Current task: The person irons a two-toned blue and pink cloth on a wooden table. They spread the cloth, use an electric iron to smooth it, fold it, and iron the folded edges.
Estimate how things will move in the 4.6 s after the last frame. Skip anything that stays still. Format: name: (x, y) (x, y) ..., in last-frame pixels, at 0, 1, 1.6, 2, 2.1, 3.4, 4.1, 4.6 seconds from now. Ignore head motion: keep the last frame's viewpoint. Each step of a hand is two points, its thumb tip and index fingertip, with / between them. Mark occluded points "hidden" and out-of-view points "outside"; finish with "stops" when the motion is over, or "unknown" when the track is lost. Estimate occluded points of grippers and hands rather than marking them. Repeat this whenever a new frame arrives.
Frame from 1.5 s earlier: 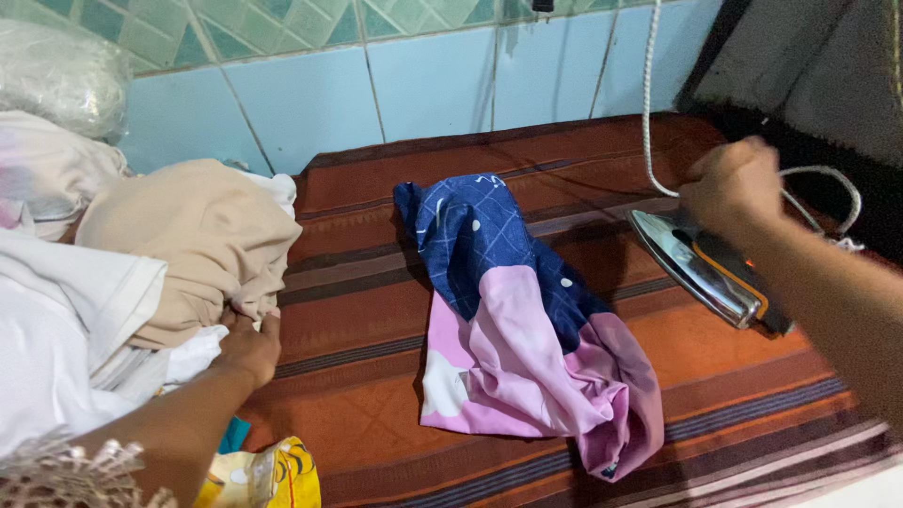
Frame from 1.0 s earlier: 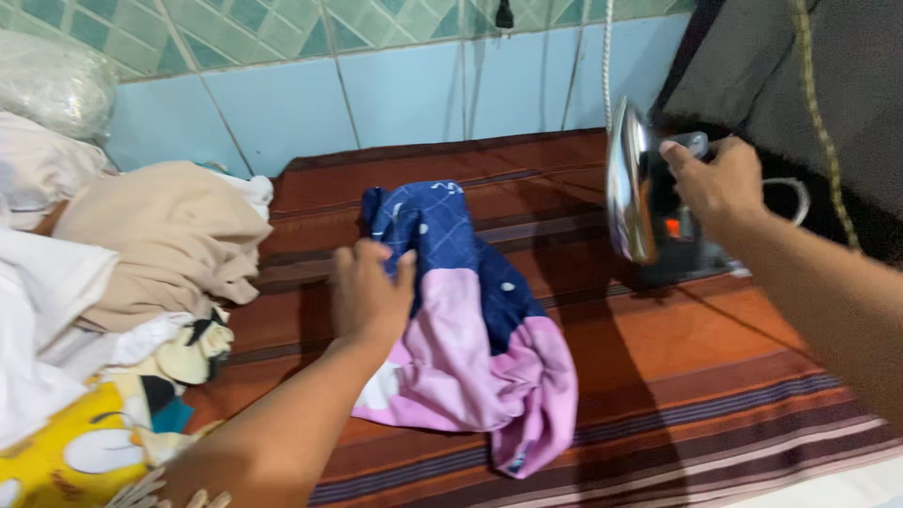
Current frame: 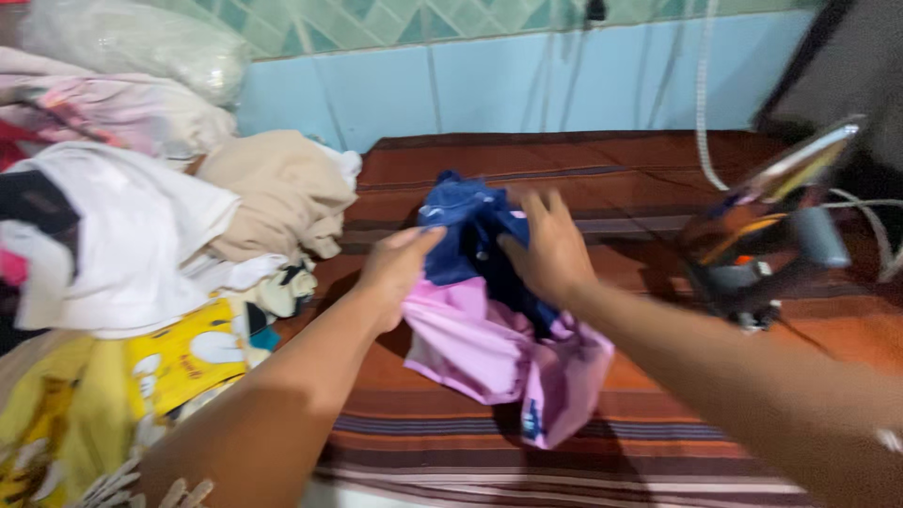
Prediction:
blue and pink cloth: (494, 299) (523, 287) (529, 288) (540, 286) (541, 288) (514, 230) (507, 263) (505, 272)
left hand: (441, 232)/(448, 233) (516, 164)/(537, 188) (525, 132)/(546, 163) (545, 140)/(568, 161) (550, 144)/(577, 170) (400, 196)/(399, 201) (498, 125)/(515, 134) (487, 125)/(510, 130)
right hand: (506, 245)/(518, 198) (582, 150)/(560, 157) (579, 134)/(555, 143) (590, 144)/(565, 152) (614, 125)/(588, 138) (660, 26)/(711, 24) (552, 133)/(538, 148) (556, 163)/(548, 175)

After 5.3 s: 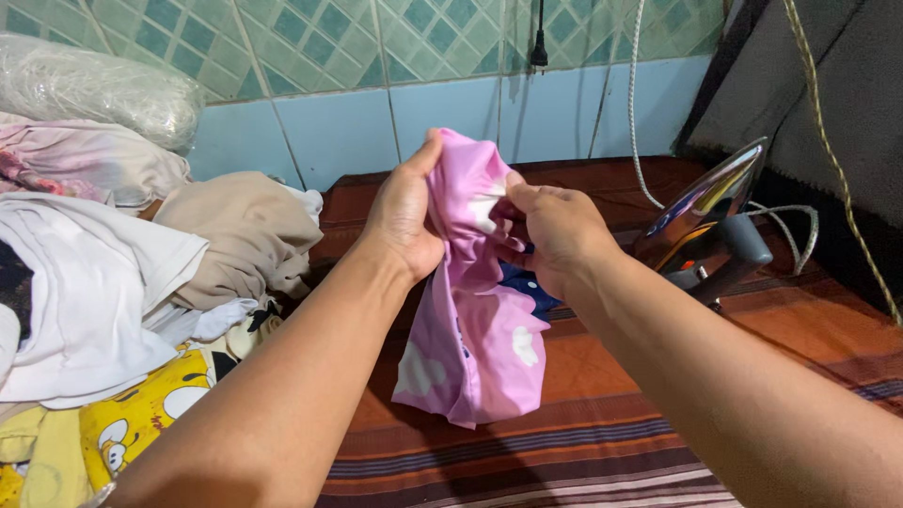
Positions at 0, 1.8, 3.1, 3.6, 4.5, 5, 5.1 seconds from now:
blue and pink cloth: (473, 289) (459, 233) (485, 285) (478, 294) (476, 323) (472, 303) (477, 330)
left hand: (431, 129)/(464, 142) (353, 151)/(349, 173) (373, 267)/(385, 271) (398, 274)/(406, 287) (325, 345)/(308, 361) (334, 335)/(325, 354) (332, 344)/(317, 360)
right hand: (520, 174)/(509, 194) (573, 249)/(570, 259) (547, 324)/(558, 341) (559, 261)/(553, 277) (625, 320)/(639, 329) (693, 347)/(680, 347) (689, 357)/(677, 353)

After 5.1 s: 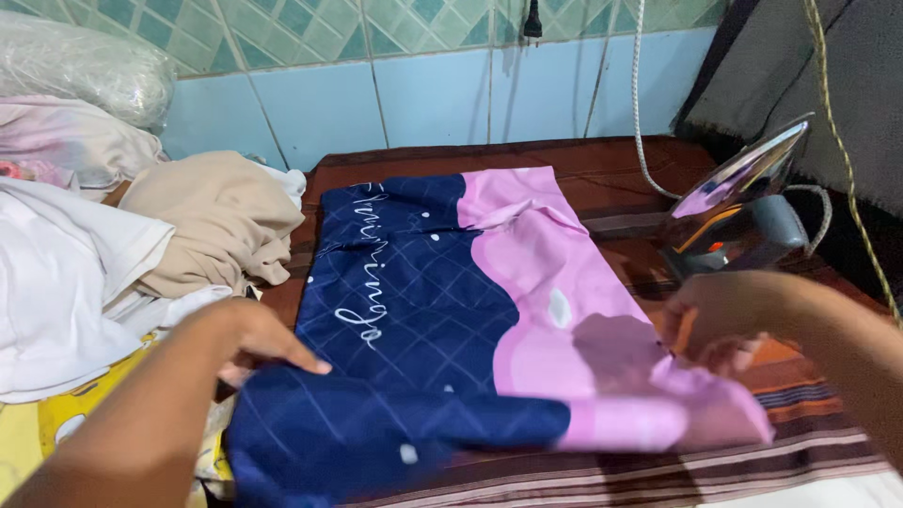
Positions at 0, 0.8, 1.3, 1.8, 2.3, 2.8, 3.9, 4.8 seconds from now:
electric iron: (738, 209) (738, 209) (738, 209) (738, 209) (738, 209) (738, 209) (608, 225) (541, 264)
left hand: (314, 342)/(299, 358) (338, 276)/(334, 250) (309, 266)/(308, 248) (338, 293)/(313, 302) (395, 264)/(371, 238) (436, 287)/(405, 257) (438, 280)/(408, 252) (425, 290)/(391, 257)
right hand: (683, 348)/(671, 343) (554, 231)/(557, 218) (581, 234)/(587, 226) (626, 287)/(640, 289) (516, 260)/(518, 230) (676, 283)/(722, 292) (573, 198)/(613, 200) (506, 262)/(540, 245)

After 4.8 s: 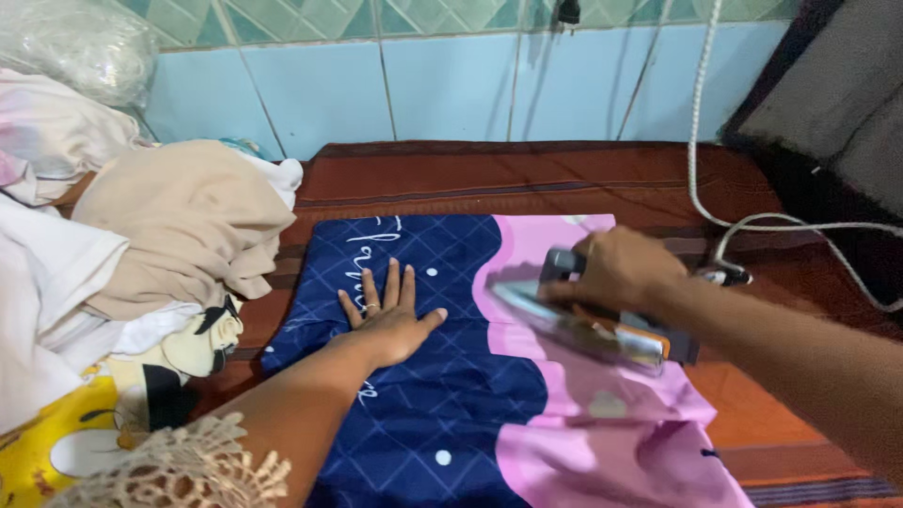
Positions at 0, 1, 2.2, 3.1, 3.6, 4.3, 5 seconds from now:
blue and pink cloth: (501, 367) (509, 360) (502, 347) (508, 377) (507, 362) (517, 364) (515, 353)
electric iron: (593, 310) (518, 253) (373, 234) (299, 344) (441, 269) (464, 271) (322, 245)
left hand: (445, 311)/(408, 266) (345, 237)/(329, 247) (373, 289)/(353, 285) (284, 295)/(284, 293) (328, 264)/(316, 277) (342, 263)/(326, 273) (338, 275)/(326, 275)
right hand: (545, 295)/(587, 274) (494, 235)/(542, 228) (366, 225)/(414, 203) (325, 341)/(363, 302) (456, 262)/(500, 249) (498, 289)/(533, 274) (370, 258)/(418, 237)

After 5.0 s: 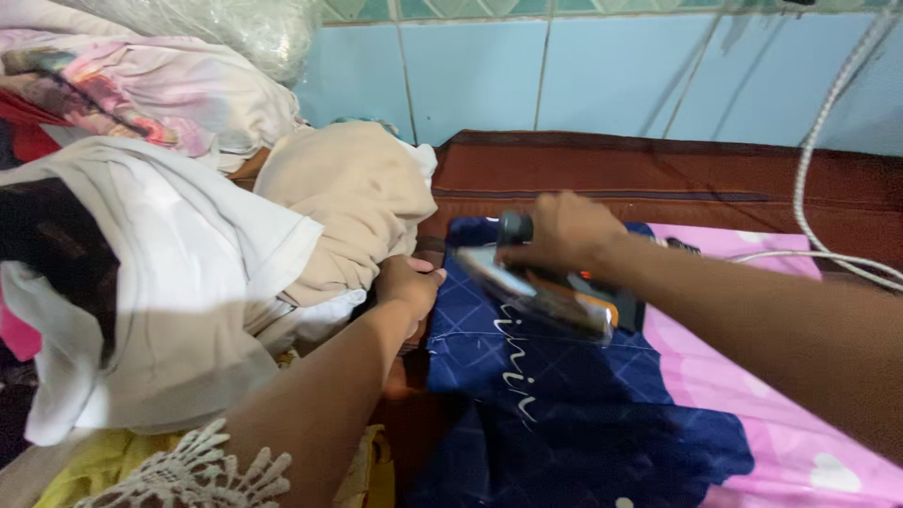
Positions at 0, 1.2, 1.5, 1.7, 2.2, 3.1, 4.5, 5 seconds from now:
blue and pink cloth: (649, 381) (623, 391) (623, 383) (627, 360) (620, 341) (637, 348) stops
electric iron: (547, 282) outside outside outside outside outside outside (859, 377)
left hand: (444, 273)/(430, 272) (452, 266)/(423, 270) (451, 254)/(431, 254) (453, 191)/(440, 188) (466, 237)/(425, 232) (636, 380)/(616, 334) (617, 331)/(581, 282) (598, 322)/(572, 276)
right hand: (500, 266)/(546, 245) (897, 272)/outside (765, 304)/(784, 301) (792, 217)/(801, 216) (808, 290)/(822, 290) outside (790, 261)/(834, 270) (698, 329)/(740, 323)

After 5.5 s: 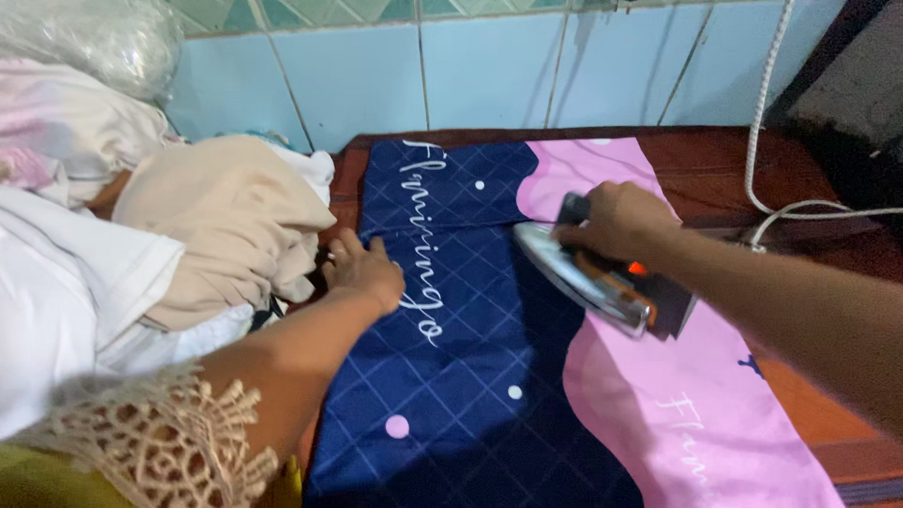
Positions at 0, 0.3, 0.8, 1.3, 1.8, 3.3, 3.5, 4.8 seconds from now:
blue and pink cloth: (543, 325) (543, 325) (542, 329) (540, 302) (548, 341) stops
electric iron: (604, 272) (533, 308) (469, 282) (429, 225) (391, 277) outside outside (404, 363)
left hand: (394, 268)/(374, 238) (362, 264)/(329, 236) (355, 261)/(348, 276) (356, 260)/(348, 271) (327, 263)/(320, 290) (444, 316)/(425, 278) (445, 315)/(425, 278) (286, 271)/(288, 284)
right hand: (556, 243)/(600, 229) (511, 281)/(548, 261) (461, 273)/(498, 254) (406, 207)/(445, 186) (381, 258)/(422, 233) (711, 314)/(769, 305) (680, 363)/(716, 354) (359, 324)/(397, 284)

